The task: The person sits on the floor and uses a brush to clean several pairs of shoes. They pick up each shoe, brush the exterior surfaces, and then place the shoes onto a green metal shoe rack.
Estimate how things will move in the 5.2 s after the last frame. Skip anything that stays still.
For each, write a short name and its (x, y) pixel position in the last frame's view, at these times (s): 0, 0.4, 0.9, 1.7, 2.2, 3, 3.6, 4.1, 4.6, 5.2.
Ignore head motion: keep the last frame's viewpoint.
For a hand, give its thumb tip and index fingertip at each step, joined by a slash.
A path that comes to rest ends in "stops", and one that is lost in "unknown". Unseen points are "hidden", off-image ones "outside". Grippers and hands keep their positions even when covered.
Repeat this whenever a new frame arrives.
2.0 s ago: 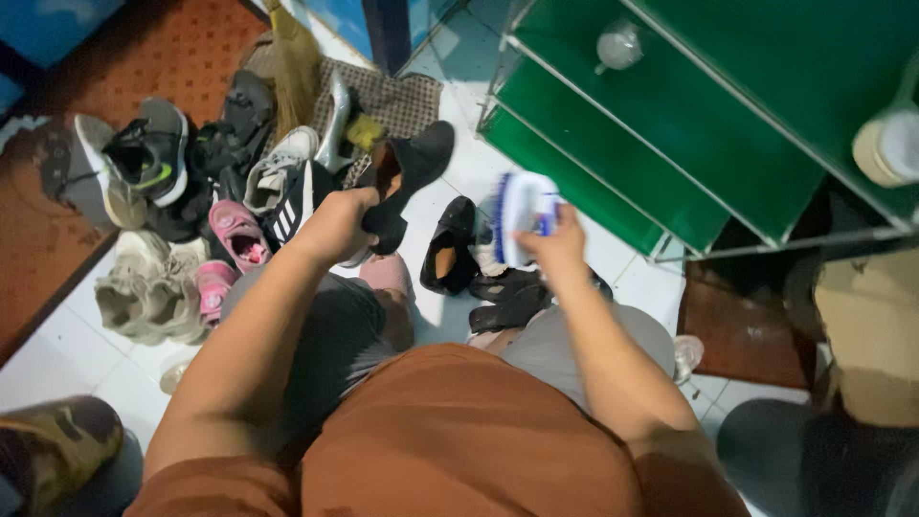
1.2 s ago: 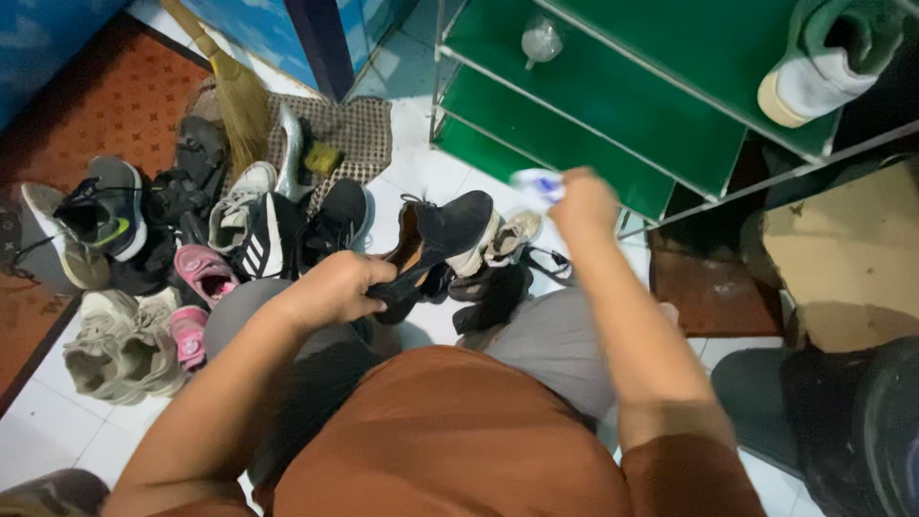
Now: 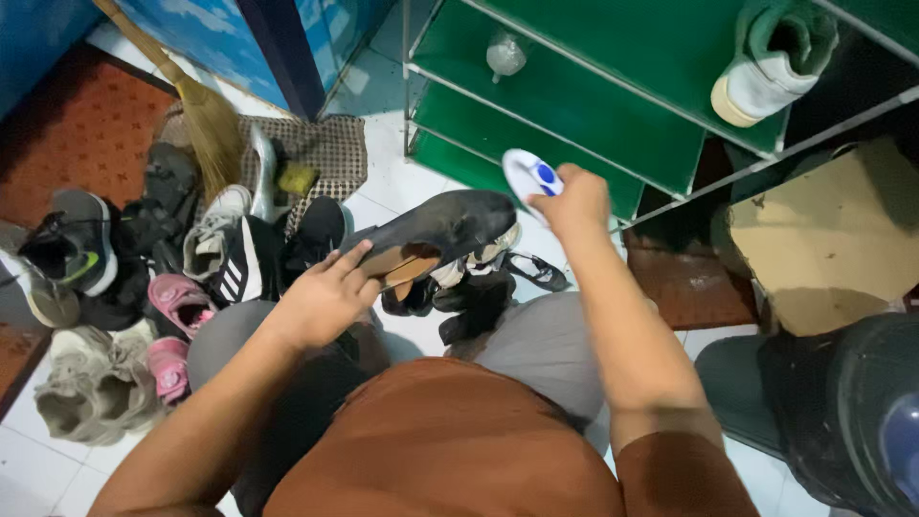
black low-heeled shoe: (431, 234) (434, 231) (448, 248) (438, 228) (415, 207) (417, 202) (419, 199) (425, 242) (390, 202) (386, 209)
white and blue scrub brush: (531, 178) (538, 190) (413, 212) (439, 198) (470, 197) (466, 194) (525, 144) (490, 165) (504, 164) (411, 172)
left hand: (368, 302)/(369, 282) (373, 295)/(370, 287) (411, 284)/(410, 275) (403, 267)/(408, 253) (368, 253)/(369, 244) (366, 242)/(366, 235) (358, 247)/(357, 238) (366, 249)/(364, 247) (325, 236)/(324, 235) (344, 228)/(342, 228)
right hand: (518, 201)/(544, 185) (539, 204)/(558, 182) (430, 236)/(420, 184) (472, 216)/(460, 175) (504, 214)/(479, 183) (496, 210)/(486, 182) (538, 158)/(537, 128) (504, 164)/(501, 157) (519, 183)/(512, 150) (455, 188)/(441, 156)

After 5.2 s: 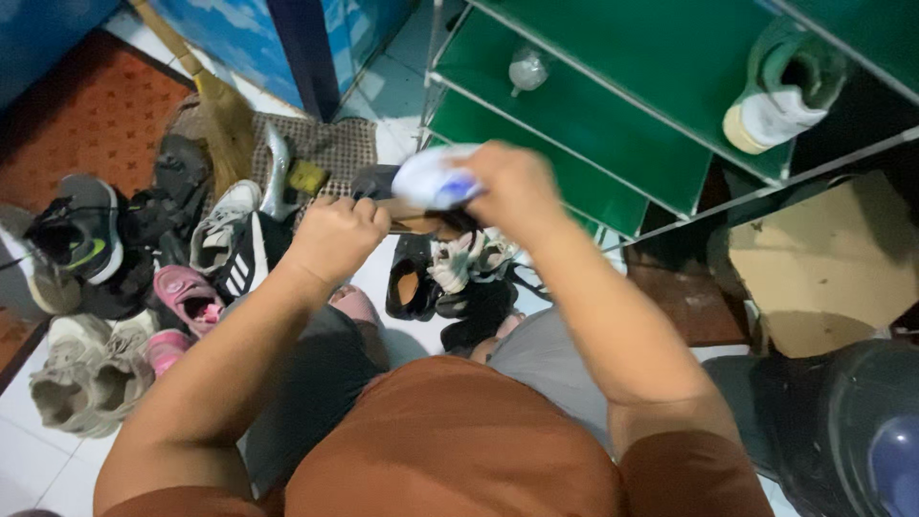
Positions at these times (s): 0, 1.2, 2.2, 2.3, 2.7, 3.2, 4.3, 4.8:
black low-heeled shoe: (409, 211) (423, 212) (433, 188) (417, 192) (402, 196) (408, 189) (447, 136) (492, 95)
white and blue scrub brush: (438, 178) (537, 150) (531, 176) (556, 178) (509, 192) (437, 231) (466, 250) (475, 254)
left hand: (368, 225)/(366, 225) (355, 242)/(353, 238) (375, 227)/(380, 223) (377, 228)/(378, 211) (402, 159)/(391, 171) (398, 144)/(397, 151) (420, 103)/(415, 117) (458, 63)/(456, 82)
right hand: (478, 197)/(469, 165) (548, 173)/(547, 139) (551, 189)/(551, 162) (557, 192)/(568, 170) (517, 191)/(510, 180) (433, 257)/(432, 257) (468, 262)/(472, 255) (482, 269)/(493, 261)

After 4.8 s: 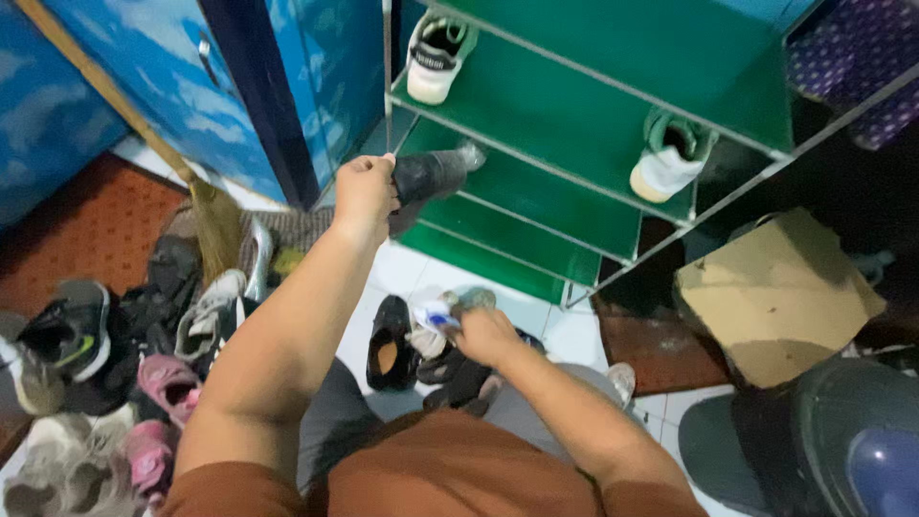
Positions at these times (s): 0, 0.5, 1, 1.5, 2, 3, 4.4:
black low-heeled shoe: (425, 177) (387, 163) (467, 18) outside outside hidden hidden
white and blue scrub brush: (435, 314) (482, 239) (503, 222) (508, 228) (511, 224) (508, 251) (439, 292)
left hand: (393, 155)/(393, 170) (441, 225)/(440, 176) (437, 140)/(455, 113) (428, 62)/(454, 24) outside (365, 123)/(390, 57) (302, 395)/(295, 384)
right hand: (442, 328)/(453, 320) (506, 253)/(503, 235) (520, 240)/(529, 218) (521, 246)/(536, 226) (521, 240)/(536, 219) (517, 265)/(532, 246) (437, 299)/(455, 293)

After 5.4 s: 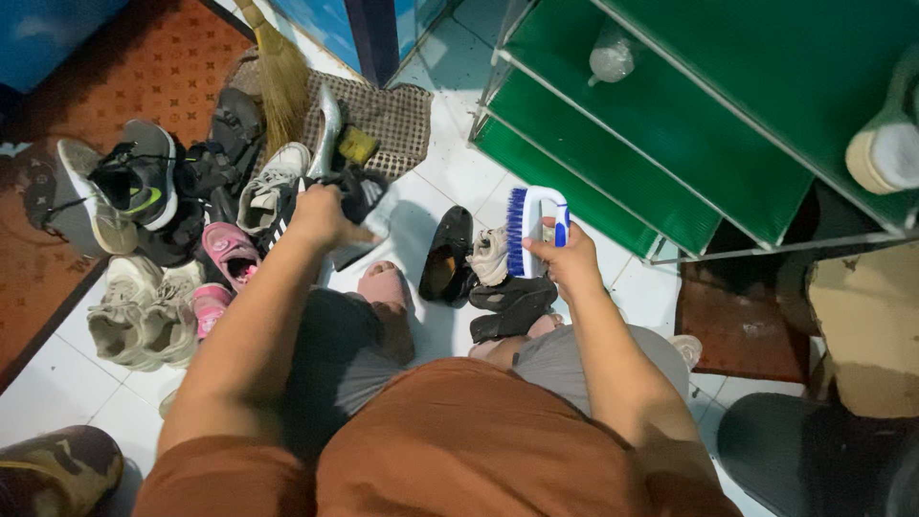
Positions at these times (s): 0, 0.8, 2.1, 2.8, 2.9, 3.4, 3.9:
white and blue scrub brush: (538, 230) (521, 245) (610, 170) (443, 209) (516, 191) (626, 160) (665, 167)
black sneaker with white stripes: (356, 208) (470, 253) (484, 235) (472, 252) (471, 243) (487, 213) (512, 229)
left hand: (368, 240)/(336, 206) (405, 308)/(409, 274) (455, 307)/(454, 298) (473, 289)/(466, 284) (456, 292)/(448, 290) (445, 287)/(445, 265) (455, 282)/(458, 273)
right hand: (528, 240)/(543, 220) (537, 271)/(564, 216) (588, 195)/(629, 160) (482, 248)/(467, 194) (531, 234)/(528, 165) (620, 197)/(653, 153) (633, 193)/(679, 158)

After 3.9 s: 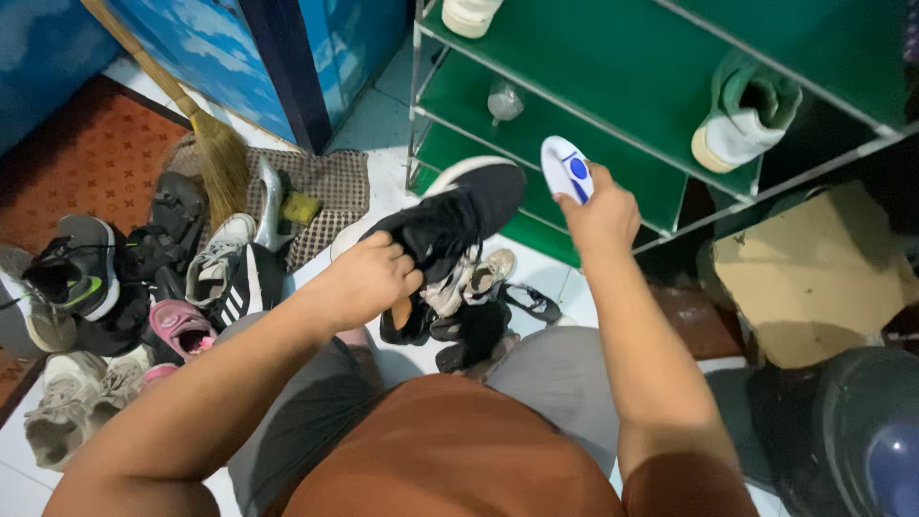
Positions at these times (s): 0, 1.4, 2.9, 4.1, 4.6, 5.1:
white and blue scrub brush: (567, 172) (481, 220) (473, 239) (542, 185) (465, 217) (565, 148)
black sneaker with white stripes: (438, 227) (406, 248) (395, 175) (447, 252) (435, 239) (484, 221)
left hand: (404, 292)/(405, 283) (409, 214)/(387, 217) (387, 142)/(385, 159) (414, 330)/(428, 323) (419, 319)/(430, 311) (418, 309)/(436, 290)
right hand: (546, 197)/(576, 164) (497, 229)/(487, 213) (475, 263)/(479, 237) (536, 215)/(548, 172) (491, 230)/(498, 168) (558, 186)/(575, 143)

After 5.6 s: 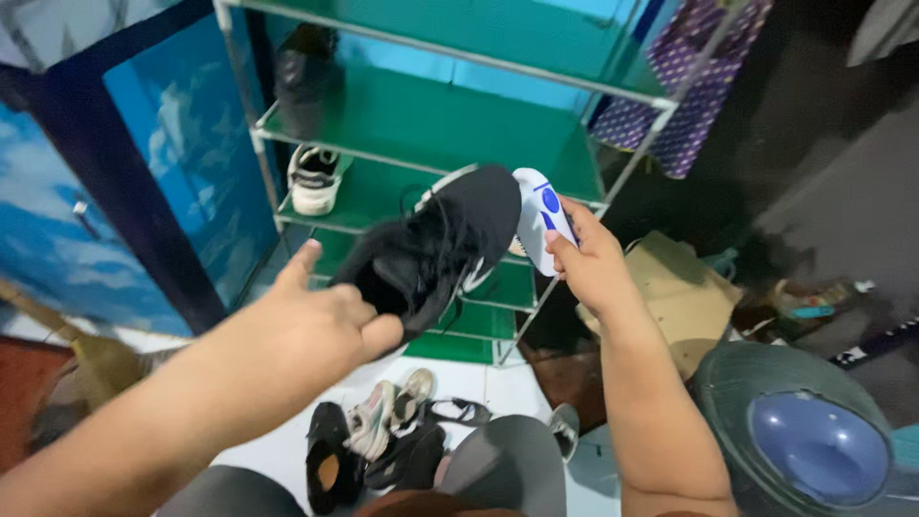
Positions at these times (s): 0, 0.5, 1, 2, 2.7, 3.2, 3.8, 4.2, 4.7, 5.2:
white and blue scrub brush: (541, 218) (584, 212) (609, 205) (558, 154) (549, 107) (536, 123) (522, 134) (510, 198) (532, 299) (515, 339)
black sneaker with white stripes: (428, 251) (544, 68) outside outside outside outside outside hidden hidden hidden
small thin dark scrap: hidden hidden (610, 10) (610, 10) (610, 10) (631, 62) (656, 128) (674, 173) hidden hidden
left hand: (346, 354)/(378, 345) (438, 128)/(493, 100) (489, 37)/outside (510, 190)/(519, 162) (511, 158)/(541, 111) (502, 172)/(526, 127) (489, 188)/(508, 142) (481, 251)/(502, 201) (507, 345)/(524, 304) (496, 387)/(506, 346)
right hand: (547, 236)/(549, 202) (592, 230)/(601, 190) (620, 225)/(637, 175) (564, 154)/(556, 125) (629, 7)/(652, 19) (659, 47)/(681, 50) (692, 35)/(705, 27) (707, 203)/(707, 194) (721, 352)/(722, 347) (624, 345)/(627, 334)

